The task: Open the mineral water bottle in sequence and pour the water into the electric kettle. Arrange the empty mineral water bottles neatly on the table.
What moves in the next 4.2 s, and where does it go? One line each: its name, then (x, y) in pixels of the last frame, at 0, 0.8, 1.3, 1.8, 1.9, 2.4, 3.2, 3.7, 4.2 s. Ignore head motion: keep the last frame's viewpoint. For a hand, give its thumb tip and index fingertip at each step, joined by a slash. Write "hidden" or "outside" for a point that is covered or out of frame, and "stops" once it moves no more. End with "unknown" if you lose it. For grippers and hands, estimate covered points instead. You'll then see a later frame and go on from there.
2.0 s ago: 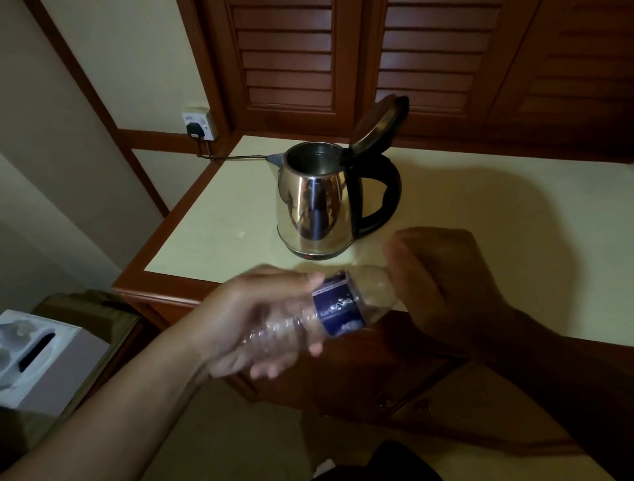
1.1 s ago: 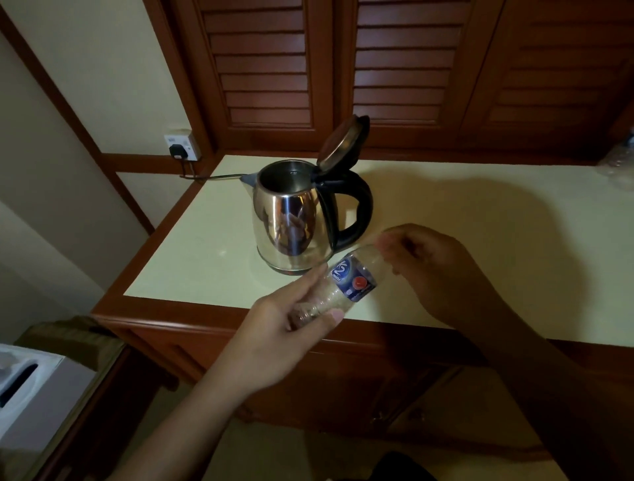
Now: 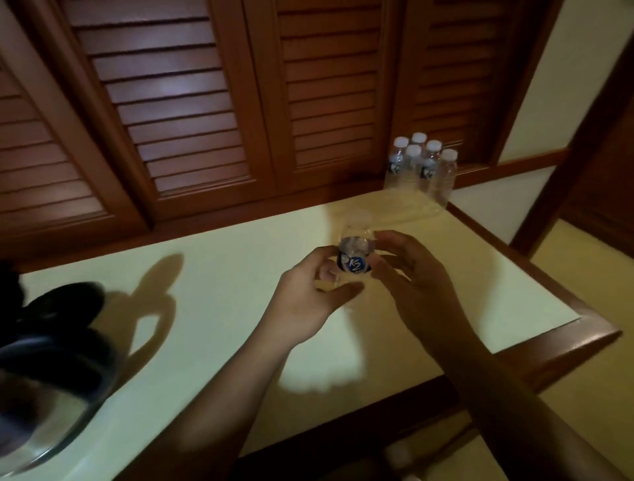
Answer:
clear plastic water bottle with blue label: (354, 258) (425, 185) (426, 179) (417, 187) (417, 187) (414, 189) (419, 183) stops
clear plastic water bottle with white cap: (443, 180) (443, 180) (442, 176) (440, 176) (440, 176) (441, 175) (461, 161) hidden hidden
left hand: (361, 284)/(347, 254) (433, 196)/(411, 182) (406, 150)/(381, 152) (410, 145)/(405, 155) (412, 143)/(409, 154) (404, 145)/(400, 149) (396, 208)/(385, 191) (280, 320)/(263, 296) outside
right hand: (374, 256)/(374, 237) (444, 193)/(451, 176) (466, 148)/(448, 151) (443, 149)/(423, 149) (441, 149)/(423, 151) (449, 149)/(435, 146) (443, 203)/(429, 190) (311, 302)/(292, 284) (87, 438)/(63, 405)

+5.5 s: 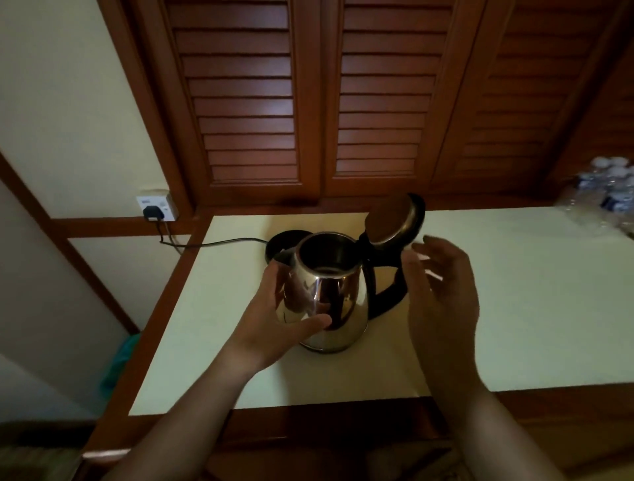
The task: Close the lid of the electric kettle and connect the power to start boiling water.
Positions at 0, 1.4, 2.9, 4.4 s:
steel electric kettle with black handle: (328, 295) (323, 296) (330, 295) (292, 216)
left hand: (325, 321)/(302, 260) (325, 315)/(300, 264) (339, 341)/(303, 276) (303, 235)/(272, 185)
right hand: (411, 256)/(424, 239) (299, 251)/(307, 250) (387, 289)/(398, 267) (342, 211)/(349, 194)

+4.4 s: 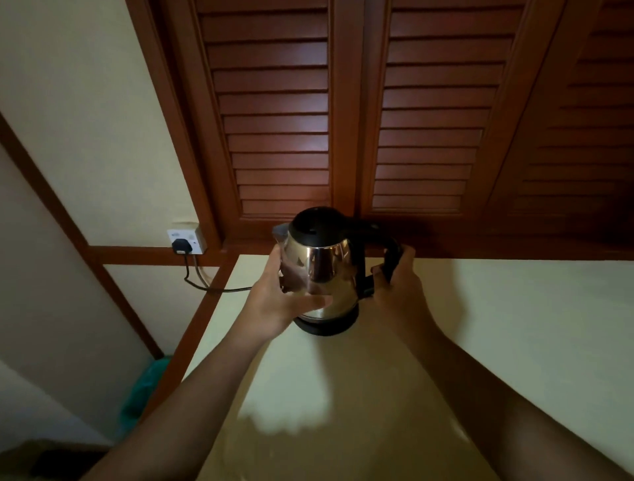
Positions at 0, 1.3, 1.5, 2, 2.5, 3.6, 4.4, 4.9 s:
left hand: (333, 300)/(301, 238) (326, 299)/(302, 245) (327, 300)/(303, 246) (330, 301)/(303, 248) (328, 303)/(301, 248) (314, 311)/(302, 275) (317, 310)/(300, 271) (307, 310)/(301, 277)
right hand: (380, 269)/(388, 248) (379, 271)/(387, 254) (380, 271)/(387, 254) (380, 271)/(388, 252) (382, 275)/(389, 255) (357, 309)/(391, 281) (346, 304)/(386, 271) (349, 318)/(387, 284)

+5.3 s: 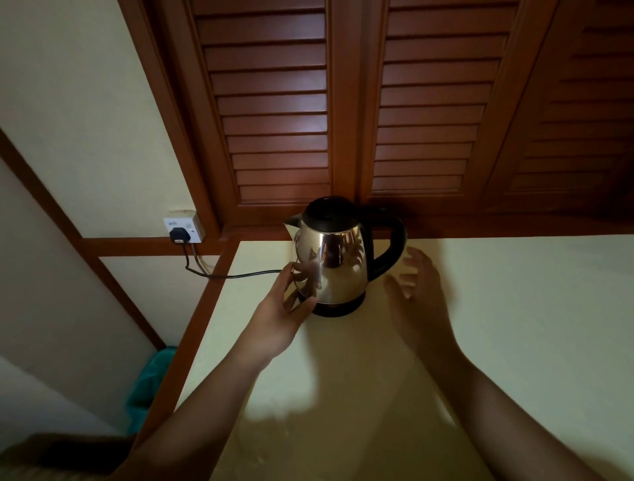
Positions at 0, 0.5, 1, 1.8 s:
left hand: (311, 298)/(308, 265) (306, 312)/(295, 266) (305, 311)/(299, 266) (296, 328)/(295, 291)
right hand: (386, 274)/(407, 244) (372, 239)/(385, 202) (377, 239)/(386, 204) (364, 328)/(372, 295)

